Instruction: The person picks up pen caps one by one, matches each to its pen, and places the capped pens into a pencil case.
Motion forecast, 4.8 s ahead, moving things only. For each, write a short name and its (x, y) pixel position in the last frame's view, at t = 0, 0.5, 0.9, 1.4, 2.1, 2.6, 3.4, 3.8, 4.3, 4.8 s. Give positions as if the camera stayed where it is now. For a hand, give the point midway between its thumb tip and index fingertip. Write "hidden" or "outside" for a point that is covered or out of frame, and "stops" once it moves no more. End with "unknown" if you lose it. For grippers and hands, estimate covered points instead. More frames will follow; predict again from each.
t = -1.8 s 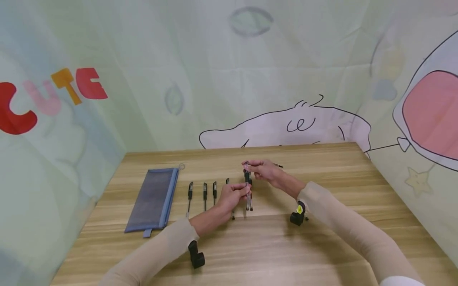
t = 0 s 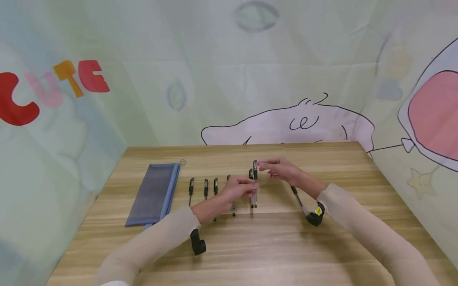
black gel pen: (255, 184) (267, 185) stops
black gel pen: (299, 199) (299, 199) (299, 199) (299, 199) (299, 199) (299, 199) (297, 201) (296, 199) (280, 193) (242, 190)
left hand: (249, 184) (258, 182) (261, 186) (261, 186) (265, 181) (286, 191) (288, 196) (292, 194) (274, 184) (236, 182)
right hand: (250, 164) (270, 169) (278, 171) (276, 167) (280, 165) (294, 166) (301, 168) (302, 167) (295, 167) (286, 162)

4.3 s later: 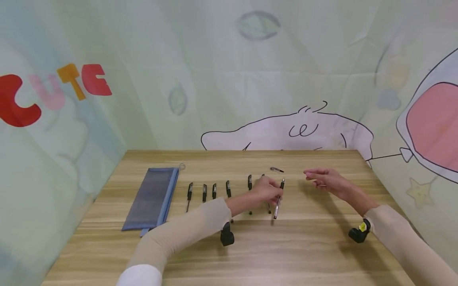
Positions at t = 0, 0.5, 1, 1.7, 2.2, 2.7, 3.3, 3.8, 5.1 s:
black gel pen: (279, 199) (242, 195) (230, 200) (230, 204) (231, 203) (235, 200) (242, 197) (246, 196) (249, 198)
clear pen cap with black clip: (277, 169) (277, 169) (277, 169) (277, 170) (276, 167) (277, 166) (267, 167) (258, 163) (252, 173)
left hand: (273, 190) (236, 188) (222, 191) (222, 195) (225, 196) (228, 194) (235, 191) (240, 191) (243, 195)
right hand: (294, 173) (285, 168) (276, 163) (269, 164) (267, 168) (265, 168) (255, 167) (246, 163) (243, 173)

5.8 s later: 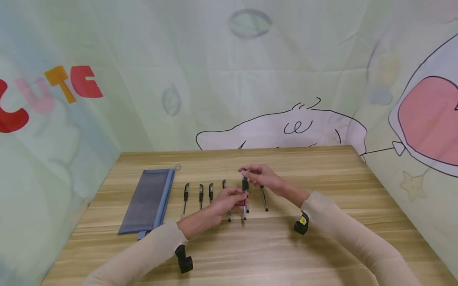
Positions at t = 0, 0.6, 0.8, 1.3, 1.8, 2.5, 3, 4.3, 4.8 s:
black gel pen: (245, 197) (246, 190) (245, 188) (242, 183) (244, 195) (258, 189) (277, 188) stops
clear pen cap with black clip: (245, 176) (241, 171) (242, 169) (243, 163) (244, 172) (256, 168) (274, 173) (283, 176) (283, 176)
left hand: (239, 194) (239, 190) (238, 188) (237, 181) (238, 192) (251, 186) (268, 184) (274, 187) (253, 183)
right hand: (233, 172) (231, 169) (231, 169) (233, 162) (237, 173) (272, 175) (290, 179) (295, 186) (289, 187)

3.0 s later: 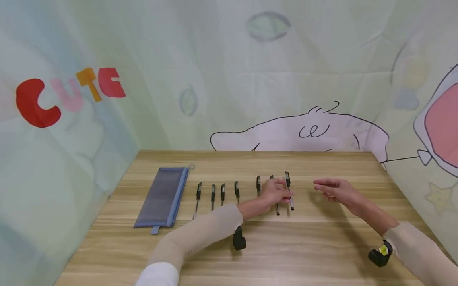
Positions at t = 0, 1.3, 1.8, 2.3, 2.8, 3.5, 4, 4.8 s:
clear pen cap with black clip: (287, 176) (296, 180) stops
left hand: (281, 187) (287, 191) (265, 185) (213, 182) (179, 177) (169, 195) (174, 199) (169, 199)
right hand: (304, 184) (309, 191) (302, 191) (301, 183) (307, 178) (284, 181) (260, 187) (253, 187)

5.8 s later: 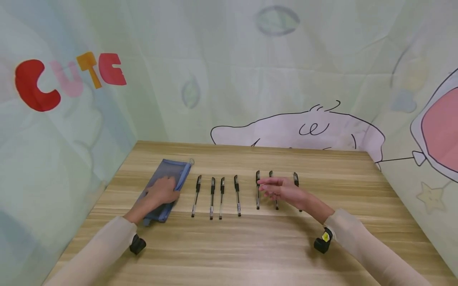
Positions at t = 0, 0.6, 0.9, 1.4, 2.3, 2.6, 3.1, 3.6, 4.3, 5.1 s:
black gel pen: (196, 195) (196, 195) (196, 195) (196, 195) (196, 195) (196, 195) (196, 195) (195, 196) (198, 189) (195, 184)
left hand: (168, 191) (162, 187) (159, 185) (155, 184) (161, 186) stops
right hand: (252, 184) (252, 184) (253, 184) (253, 184) (222, 177) (201, 177) (190, 184) (188, 188) (188, 179) (191, 174)

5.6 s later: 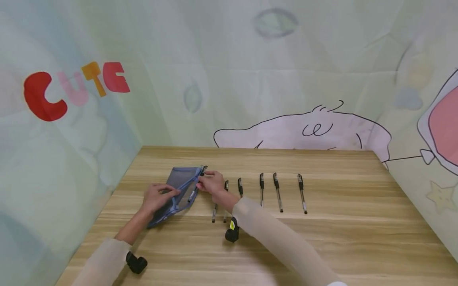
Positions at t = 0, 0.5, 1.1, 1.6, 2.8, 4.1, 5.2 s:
black gel pen: (198, 184) (194, 191) (190, 190) (189, 192) (189, 192) hidden hidden
black gel pen: (215, 209) (215, 209) (215, 209) (215, 209) (219, 203) (215, 192) (197, 192)
right hand: (193, 174) (189, 180) (185, 184) (194, 186) (210, 199) (204, 189) (191, 183)

